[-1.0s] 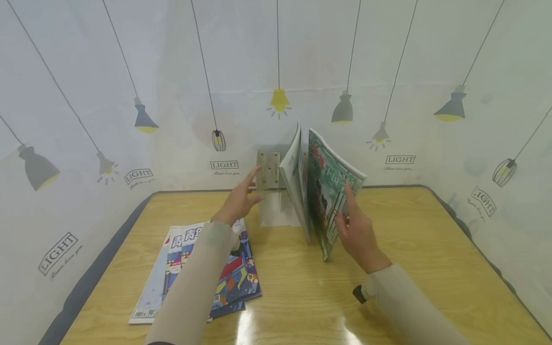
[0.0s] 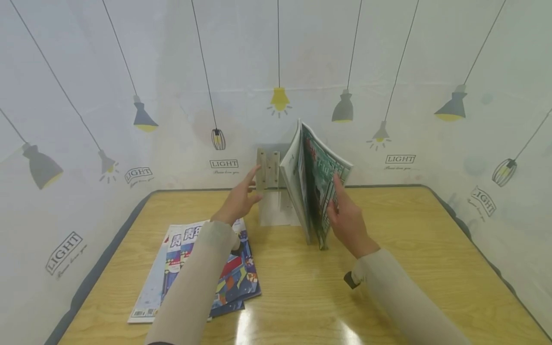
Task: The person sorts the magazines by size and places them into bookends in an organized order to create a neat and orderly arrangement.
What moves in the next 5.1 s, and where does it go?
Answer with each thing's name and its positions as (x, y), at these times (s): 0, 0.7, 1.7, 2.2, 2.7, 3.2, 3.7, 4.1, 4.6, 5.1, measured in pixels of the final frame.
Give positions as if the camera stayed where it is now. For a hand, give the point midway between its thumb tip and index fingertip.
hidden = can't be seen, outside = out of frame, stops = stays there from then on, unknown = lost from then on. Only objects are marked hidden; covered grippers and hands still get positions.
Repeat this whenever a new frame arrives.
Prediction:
green-covered magazine: (323, 183) (320, 180) (317, 178) (312, 178) (307, 179) (299, 182) stops
right hand: (332, 188) (328, 186) (323, 184) (315, 190) (313, 200) (317, 196) (321, 186) (322, 183) stops

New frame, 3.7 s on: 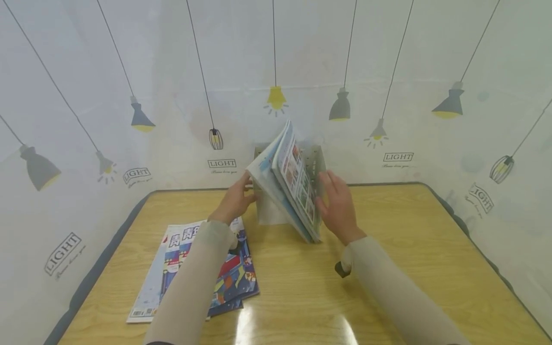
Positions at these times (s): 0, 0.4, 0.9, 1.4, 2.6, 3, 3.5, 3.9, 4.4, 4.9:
purple illustrated magazine: (229, 266) (229, 266) (229, 266) (229, 266) (229, 266) (229, 266) (229, 266) (229, 266) (218, 253) (216, 255)
left hand: (259, 180) (259, 180) (260, 180) (257, 182) (234, 206) (226, 215) (206, 224) (199, 228) stops

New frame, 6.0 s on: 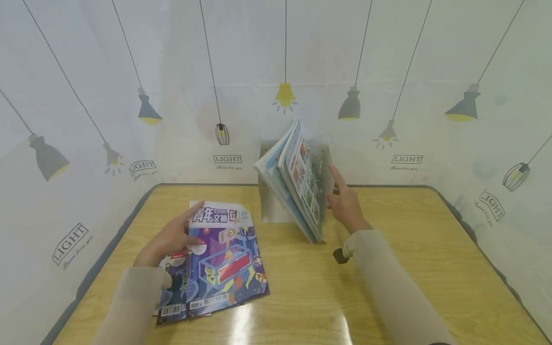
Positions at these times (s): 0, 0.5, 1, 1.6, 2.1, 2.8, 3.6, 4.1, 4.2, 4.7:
purple illustrated magazine: (225, 258) (228, 254) (229, 246) (230, 238) (232, 232) (236, 220) (237, 212) stops
left hand: (207, 219) (210, 215) (207, 213) (208, 208) (207, 204) (211, 198) (215, 194) (213, 192) stops

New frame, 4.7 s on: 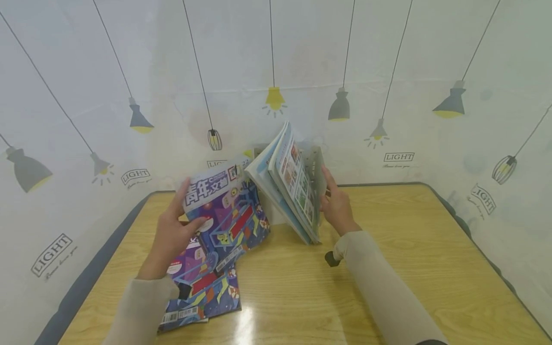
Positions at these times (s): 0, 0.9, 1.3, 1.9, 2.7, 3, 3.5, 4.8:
purple illustrated magazine: (227, 214) (236, 212) (243, 210) (247, 207) (249, 201) (249, 201) (249, 201) (249, 196)
left hand: (202, 198) (215, 198) (224, 197) (231, 194) (236, 189) (237, 191) (238, 191) (238, 186)

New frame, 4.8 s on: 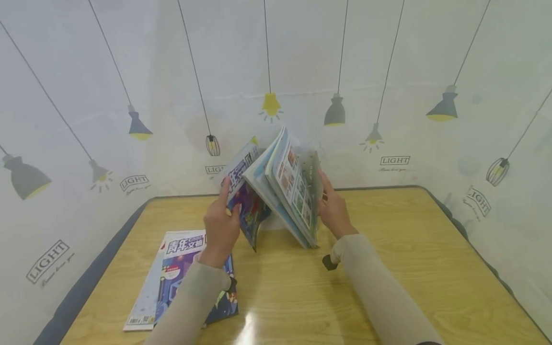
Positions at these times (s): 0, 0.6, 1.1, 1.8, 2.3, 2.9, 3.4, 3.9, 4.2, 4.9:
left hand: (236, 190) (241, 189) (241, 189) (243, 185) (244, 182) (245, 179) (245, 181) (246, 183) (246, 186) (243, 196)

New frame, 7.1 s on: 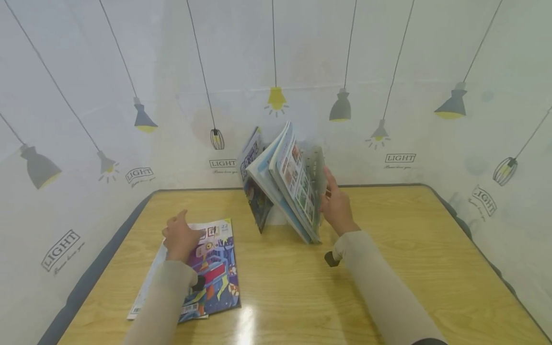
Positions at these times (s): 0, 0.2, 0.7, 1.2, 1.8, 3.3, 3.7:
left hand: (199, 218) (197, 222) (194, 231) (193, 234) (194, 233) (191, 223) (188, 220)

